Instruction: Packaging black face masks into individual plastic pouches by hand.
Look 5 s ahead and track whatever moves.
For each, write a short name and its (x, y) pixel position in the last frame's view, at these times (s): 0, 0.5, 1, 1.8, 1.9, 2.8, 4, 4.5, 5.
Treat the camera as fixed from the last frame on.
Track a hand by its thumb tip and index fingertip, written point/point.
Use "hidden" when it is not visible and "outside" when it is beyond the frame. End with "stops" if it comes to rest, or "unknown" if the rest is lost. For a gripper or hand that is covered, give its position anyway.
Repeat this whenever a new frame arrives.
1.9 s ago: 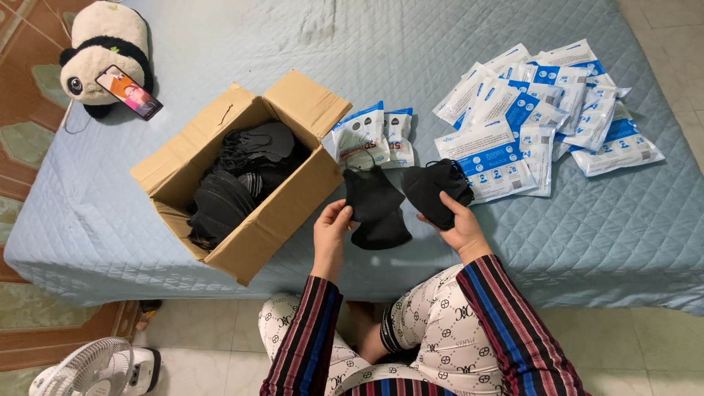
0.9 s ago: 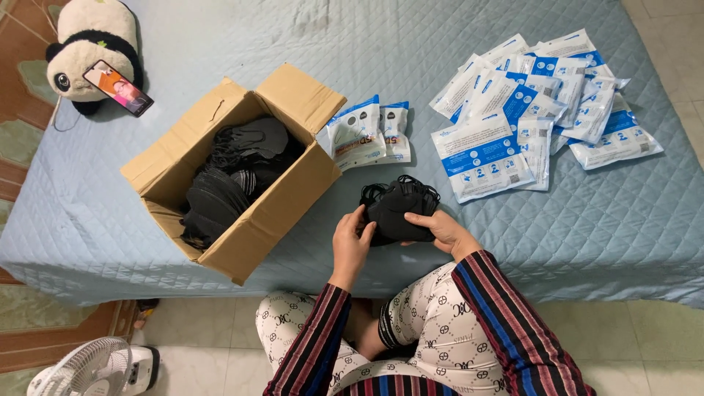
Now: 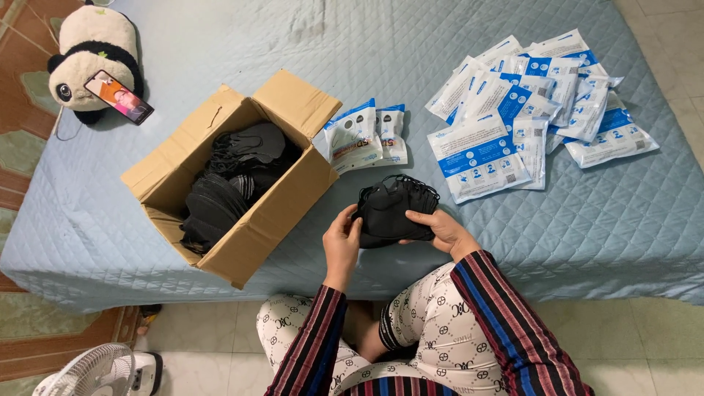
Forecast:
bunch of black face masks: (397, 209) (398, 211) (416, 203) (442, 180) (442, 180) (409, 203) (424, 191) (410, 201) (413, 201)
black face mask: hidden hidden (375, 208) (360, 180) (370, 200) hidden hidden hidden hidden
left hand: (358, 220)/(356, 208) (360, 219)/(359, 215) (347, 212)/(346, 209) (343, 203)/(337, 184) (351, 218)/(346, 204) (356, 232)/(344, 219) (350, 236)/(348, 228) (374, 248)/(355, 210) (378, 233)/(353, 199)
right hand: (408, 215)/(400, 206) (408, 218)/(400, 206) (410, 222)/(406, 206) (444, 191)/(447, 181) (444, 191)/(448, 181) (418, 215)/(412, 202) (424, 201)/(423, 188) (415, 211)/(415, 194) (418, 212)/(414, 198)

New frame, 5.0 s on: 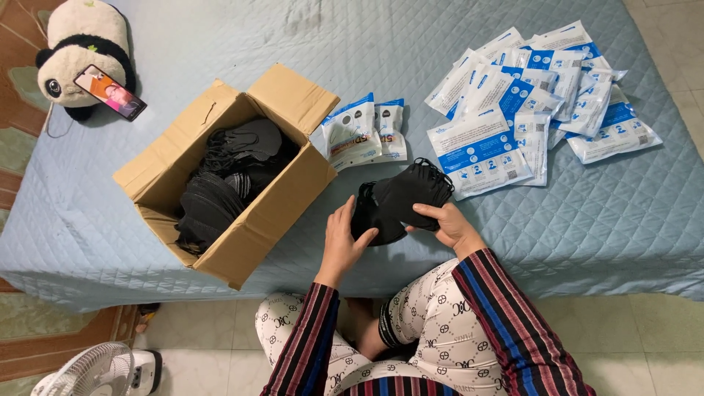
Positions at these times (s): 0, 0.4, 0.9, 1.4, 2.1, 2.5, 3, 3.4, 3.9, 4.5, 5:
bunch of black face masks: (411, 197) (399, 206) (408, 201) (435, 184) (398, 209) (396, 210) (415, 203) (411, 200) (409, 207) (417, 205) (435, 177)
black face mask: hidden hidden hidden hidden hidden hidden (373, 189) (375, 200) (381, 205) (386, 196) (372, 210)
left hand: (376, 229)/(350, 195) (374, 223)/(359, 199) (362, 214)/(364, 200) (351, 230)/(348, 221) (351, 220)/(343, 208) (366, 222)/(356, 206) (345, 200)/(344, 187) (352, 213)/(351, 204) (362, 219)/(362, 214) (361, 206)/(352, 183) (349, 223)/(344, 208)
right hand: (416, 208)/(413, 194) (404, 221)/(398, 206) (408, 213)/(404, 200) (429, 189)/(429, 179) (409, 210)/(398, 206) (405, 216)/(395, 206) (416, 195)/(404, 197) (405, 206)/(400, 195) (404, 216)/(398, 200) (406, 215)/(401, 200) (435, 184)/(433, 179)

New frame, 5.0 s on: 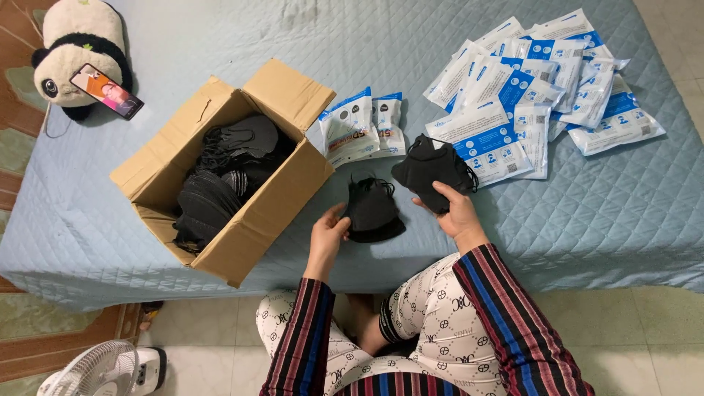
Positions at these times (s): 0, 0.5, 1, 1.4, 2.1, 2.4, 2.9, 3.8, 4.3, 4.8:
bunch of black face masks: (433, 173) (405, 198) (398, 202) (402, 202) (436, 172) (424, 177) (400, 201) (425, 182) (437, 176) (411, 197)
black face mask: hidden hidden hidden hidden (355, 179) (371, 213) hidden hidden hidden hidden
black face mask: hidden hidden hidden hidden hidden hidden hidden (361, 253) (362, 198) (368, 216)
left hand: (347, 221)/(343, 206) (349, 227)/(340, 215) (366, 220)/(364, 217) (359, 223)/(360, 217) (338, 203)/(335, 187) (348, 231)/(345, 220) (345, 211)/(341, 202) (340, 238)/(346, 227) (333, 202)/(333, 187) (350, 226)/(342, 214)
right hand: (433, 180)/(432, 174) (412, 205)/(404, 196) (405, 211)/(396, 201) (407, 215)/(398, 198) (438, 185)/(440, 175) (430, 191)/(429, 177) (410, 212)/(403, 194) (424, 181)/(416, 171) (435, 180)/(435, 168) (415, 204)/(413, 186)

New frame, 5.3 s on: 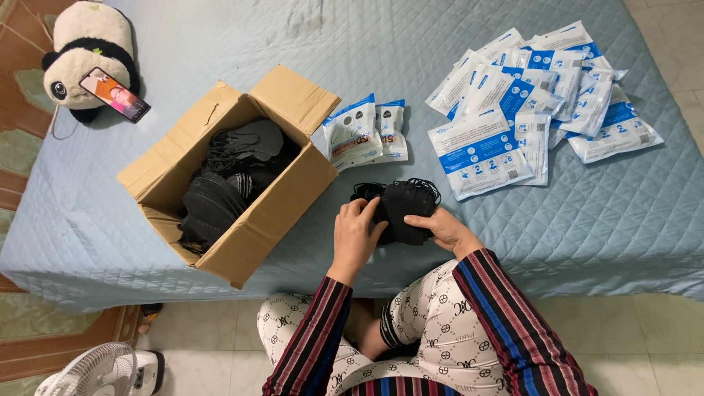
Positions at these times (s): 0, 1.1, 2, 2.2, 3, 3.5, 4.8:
bunch of black face masks: (408, 210) (411, 202) (413, 194) (411, 195) (401, 206) (415, 200) (395, 209)
left hand: (383, 222)/(377, 200) (365, 212)/(362, 204) (371, 230)/(341, 205) (380, 232)/(352, 203) (373, 218)/(368, 199) (353, 204)/(351, 192) (367, 215)/(359, 198)
right hand: (408, 220)/(405, 202) (415, 200)/(403, 201) (421, 198)/(417, 191) (418, 200)/(413, 193) (407, 212)/(400, 204) (416, 196)/(407, 198) (407, 207)/(399, 209)

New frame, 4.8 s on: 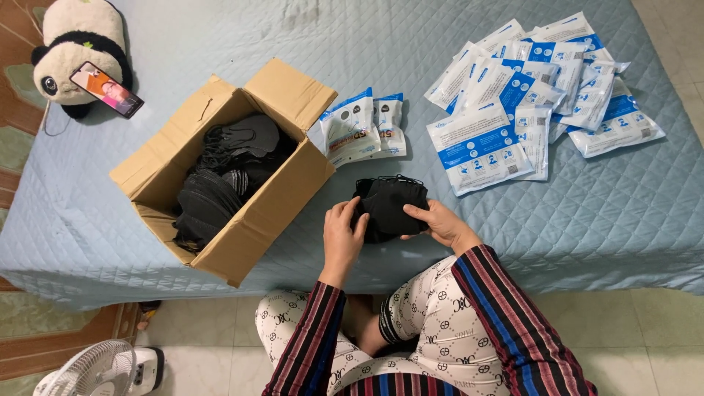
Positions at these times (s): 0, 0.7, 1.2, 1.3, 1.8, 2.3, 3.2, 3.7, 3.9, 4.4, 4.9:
bunch of black face masks: (394, 207) (394, 208) (395, 208) (395, 207) (417, 186) (419, 178) (407, 187) (395, 202) (401, 198) (418, 183) (393, 209)
black face mask: hidden hidden hidden hidden (374, 195) (371, 215) hidden hidden hidden hidden hidden
left hand: (366, 214)/(357, 197) (367, 218)/(363, 216) (367, 220)/(366, 213) (365, 219)/(364, 211) (349, 205)/(348, 198) (350, 228)/(347, 221) (378, 239)/(349, 193) (363, 217)/(359, 200) (357, 213)/(356, 202) (352, 231)/(346, 218) (362, 219)/(356, 205)
right hand: (405, 205)/(398, 207) (403, 209)/(396, 210) (403, 208)/(397, 209) (404, 207)/(398, 208) (418, 193)/(418, 187) (427, 188)/(429, 181) (417, 195)/(416, 187) (409, 204)/(404, 204) (413, 198)/(409, 199) (426, 185)/(427, 186) (402, 212)/(397, 210)

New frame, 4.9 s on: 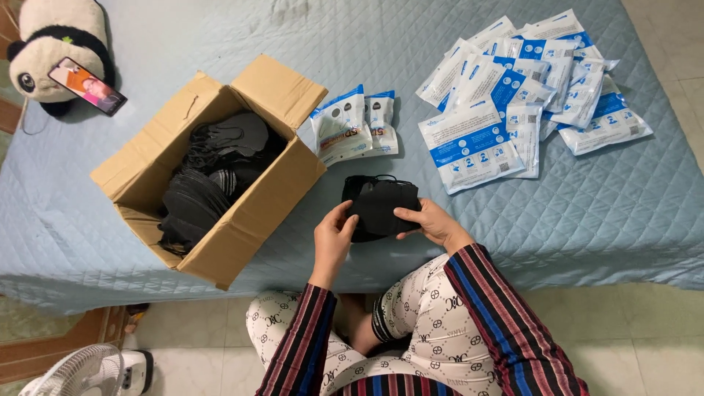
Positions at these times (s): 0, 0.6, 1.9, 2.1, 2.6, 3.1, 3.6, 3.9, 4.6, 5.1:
bunch of black face masks: (387, 207) (411, 180) (387, 212) (390, 207) (413, 181) (397, 195) (385, 211) (385, 215) (407, 191) (401, 198)
black face mask: hidden hidden hidden (375, 207) (356, 187) (362, 214) hidden hidden hidden hidden
left hand: (356, 218)/(350, 204) (335, 210)/(331, 198) (355, 221)/(354, 208) (349, 216)/(348, 203) (334, 204)/(329, 190) (345, 228)/(339, 218) (359, 218)/(345, 201) (354, 221)/(351, 211) (343, 227)/(338, 218) (341, 226)/(338, 217)
right hand: (396, 210)/(391, 208) (423, 180)/(418, 183) (399, 205)/(394, 211) (403, 200)/(395, 205) (417, 184)/(419, 176) (406, 199)/(406, 190) (396, 214)/(393, 212) (401, 197)/(392, 206) (416, 191)/(414, 184) (407, 199)/(409, 195)

